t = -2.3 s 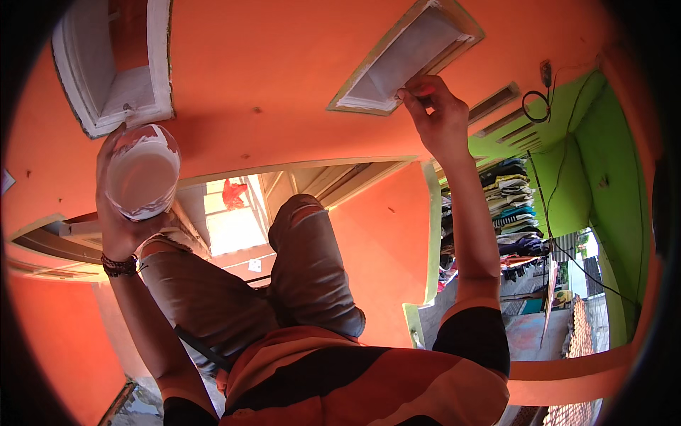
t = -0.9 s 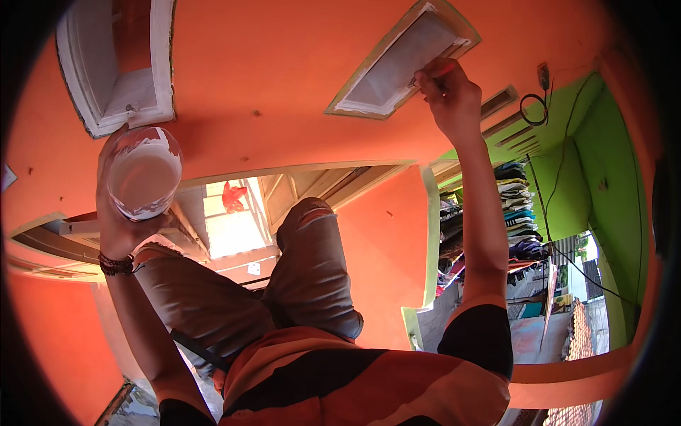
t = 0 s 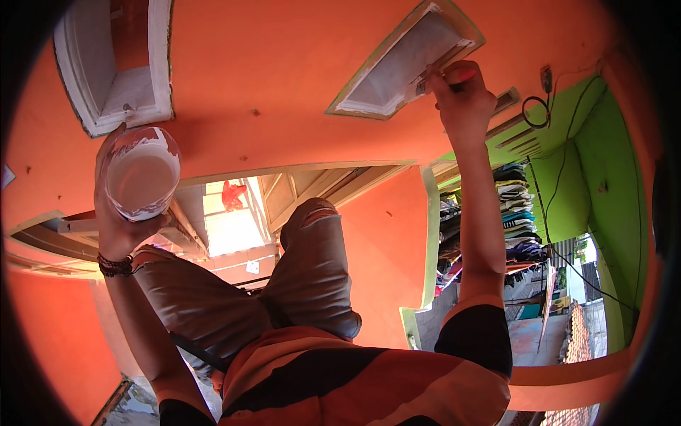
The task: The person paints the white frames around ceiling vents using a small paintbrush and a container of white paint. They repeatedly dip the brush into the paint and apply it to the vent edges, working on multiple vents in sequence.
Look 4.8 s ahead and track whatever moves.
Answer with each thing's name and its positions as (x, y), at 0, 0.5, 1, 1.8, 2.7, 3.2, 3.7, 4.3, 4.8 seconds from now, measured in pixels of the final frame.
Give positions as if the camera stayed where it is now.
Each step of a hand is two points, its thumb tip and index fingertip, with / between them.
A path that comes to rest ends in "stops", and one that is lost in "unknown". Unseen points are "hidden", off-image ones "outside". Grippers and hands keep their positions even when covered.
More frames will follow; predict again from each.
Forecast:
small paintbrush with red-tipped wooden handle: (443, 78) (451, 66) (428, 70) (442, 90) (441, 77) (452, 73) (473, 69) (456, 91) (466, 71)
right hand: (429, 69)/(447, 75) (436, 53)/(453, 64) (413, 57)/(435, 66) (429, 77)/(447, 89) (432, 65)/(447, 71) (436, 63)/(450, 71) (450, 53)/(465, 62) (459, 87)/(466, 80) (458, 72)/(465, 68)

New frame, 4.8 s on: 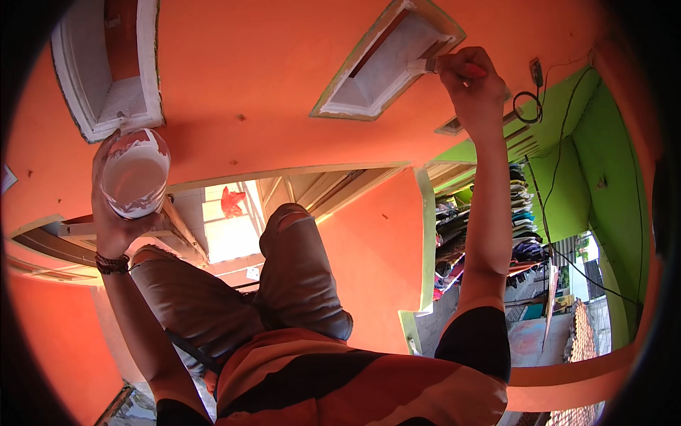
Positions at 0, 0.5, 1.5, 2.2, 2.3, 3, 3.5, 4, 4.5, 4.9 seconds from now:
small paintbrush with red-tipped wooden handle: (447, 67) (434, 84) (389, 128) (407, 119) (389, 133) (418, 104) (452, 83) (434, 88) (400, 112) (428, 88)
right hand: (439, 69)/(445, 64) (428, 91)/(433, 85) (386, 138)/(389, 134) (401, 135)/(403, 127) (391, 145)/(388, 139) (414, 115)/(415, 108) (441, 92)/(444, 85) (425, 104)/(425, 93) (400, 117)/(401, 111) (422, 105)/(421, 94)

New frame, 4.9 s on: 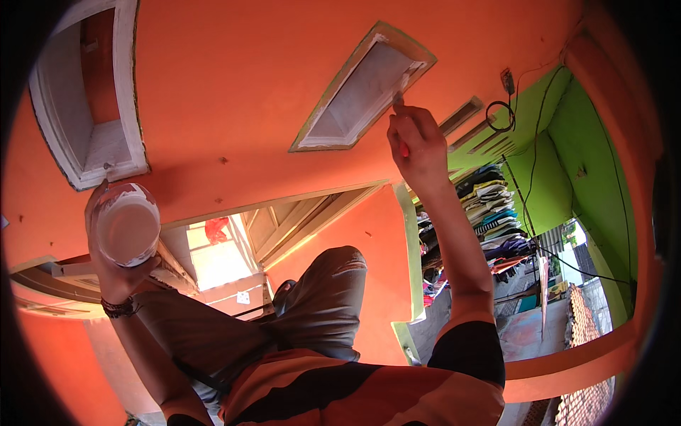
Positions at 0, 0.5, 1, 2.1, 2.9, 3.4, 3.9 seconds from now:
small paintbrush with red-tipped wooden handle: (401, 117) (417, 114) (433, 103) (368, 161) (370, 149) (438, 108) (421, 109)
right hand: (396, 133)/(394, 124) (408, 122)/(413, 118) (419, 105)/(425, 99) (365, 174)/(364, 169) (367, 159)/(368, 155) (425, 109)/(431, 109) (413, 112)/(420, 108)

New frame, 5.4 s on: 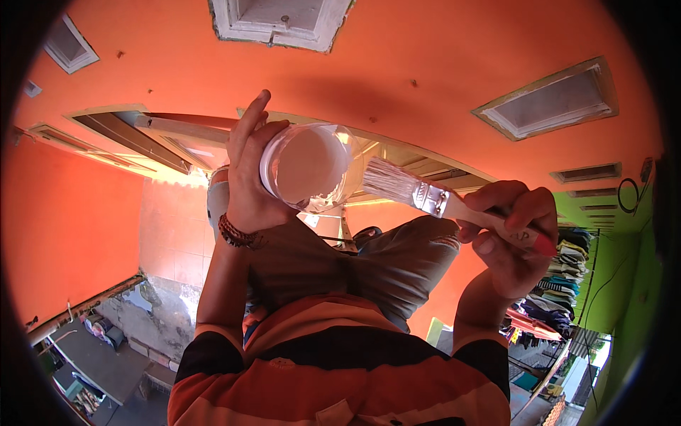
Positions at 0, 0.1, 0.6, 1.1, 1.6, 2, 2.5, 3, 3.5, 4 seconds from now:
clear plastic cup of white paint: (306, 165) (309, 173) (314, 177) (304, 177) (306, 175) (307, 172) (309, 162) (285, 94) (268, 99) (270, 100)
small paintbrush with red-tipped wooden handle: (455, 208) (414, 201) (338, 179) (334, 177) (341, 167) (342, 153) (400, 151) (539, 180) (601, 160) (602, 145)
left hand: (310, 180)/(290, 124) (311, 182)/(288, 129) (315, 189)/(297, 137) (315, 190)/(288, 134) (307, 188)/(286, 134) (304, 186)/(283, 131) (314, 185)/(293, 126) (294, 136)/(280, 40) (276, 138)/(261, 42) (281, 140)/(266, 43)
right hand: (473, 241)/(510, 220) (419, 227)/(450, 205) (341, 196)/(343, 179) (330, 189)/(337, 171) (336, 174)/(346, 155) (336, 149)/(356, 139) (437, 135)/(423, 141) (551, 198)/(550, 180) (597, 156)/(600, 156) (596, 142)/(604, 139)

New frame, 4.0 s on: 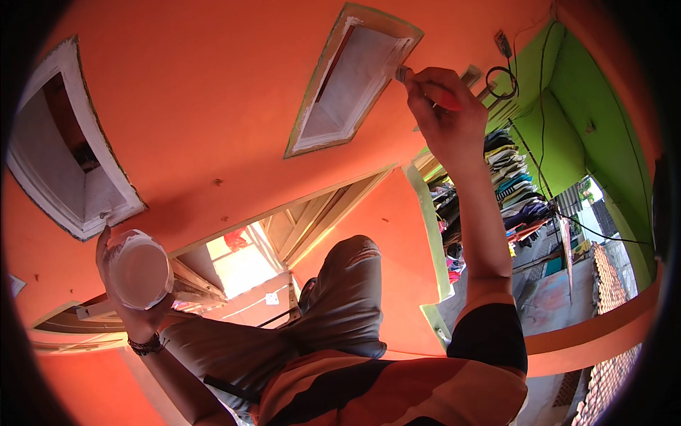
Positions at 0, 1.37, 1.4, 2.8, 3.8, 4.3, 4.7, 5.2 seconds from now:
clear plastic cup of white paint: (138, 271) (139, 274) (139, 273) (138, 268) (139, 267) (140, 277) (178, 290) (212, 280)
small paintbrush with red-tipped wooden handle: (419, 84) (420, 88) (414, 86) (427, 96) (356, 161) (346, 209) (341, 220) (352, 211)
left hand: (165, 291)/(108, 232) (163, 295)/(108, 238) (162, 294)/(108, 238) (164, 289)/(109, 234) (163, 288)/(105, 234) (168, 296)/(106, 241) (213, 302)/(157, 266) (244, 299)/(197, 259)
right hand: (411, 88)/(419, 76) (403, 98)/(412, 95) (404, 94)/(415, 92) (418, 97)/(426, 97) (358, 171)/(357, 165) (353, 209)/(351, 206) (341, 228)/(340, 218) (356, 211)/(353, 208)

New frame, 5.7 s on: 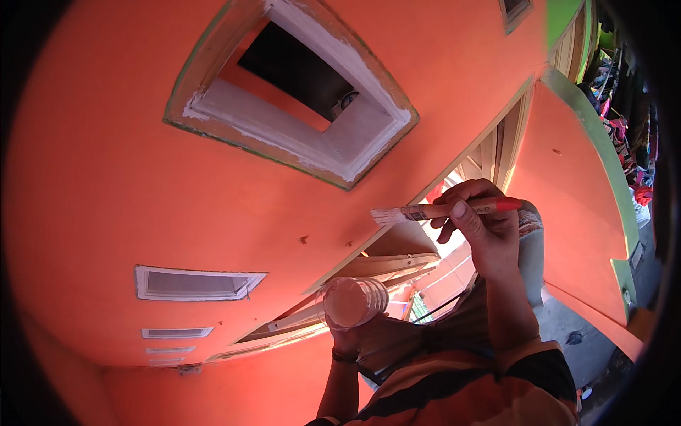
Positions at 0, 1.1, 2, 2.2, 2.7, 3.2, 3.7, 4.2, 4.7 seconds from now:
clear plastic cup of white paint: (353, 301) (362, 302) (364, 304) (367, 304) (363, 307) (360, 303) (357, 304) (339, 313) (344, 312)
small paintbrush with red-tipped wooden handle: (445, 210) (371, 114) (346, 144) (316, 137) (373, 137) (394, 188) (364, 316) (340, 325) (338, 326)
left hand: (357, 309)/(338, 292) (381, 315)/(352, 291) (389, 320)/(359, 293) (387, 320)/(359, 295) (388, 322)/(357, 297) (388, 316)/(343, 287) (372, 300)/(326, 288) (353, 308)/(313, 301) (352, 307)/(313, 302)
right hand: (456, 202)/(451, 200) (360, 124)/(361, 106) (336, 164)/(342, 141) (312, 146)/(306, 128) (364, 138)/(364, 130) (399, 187)/(404, 175) (370, 322)/(356, 315) (345, 329)/(334, 324) (342, 330)/(336, 327)

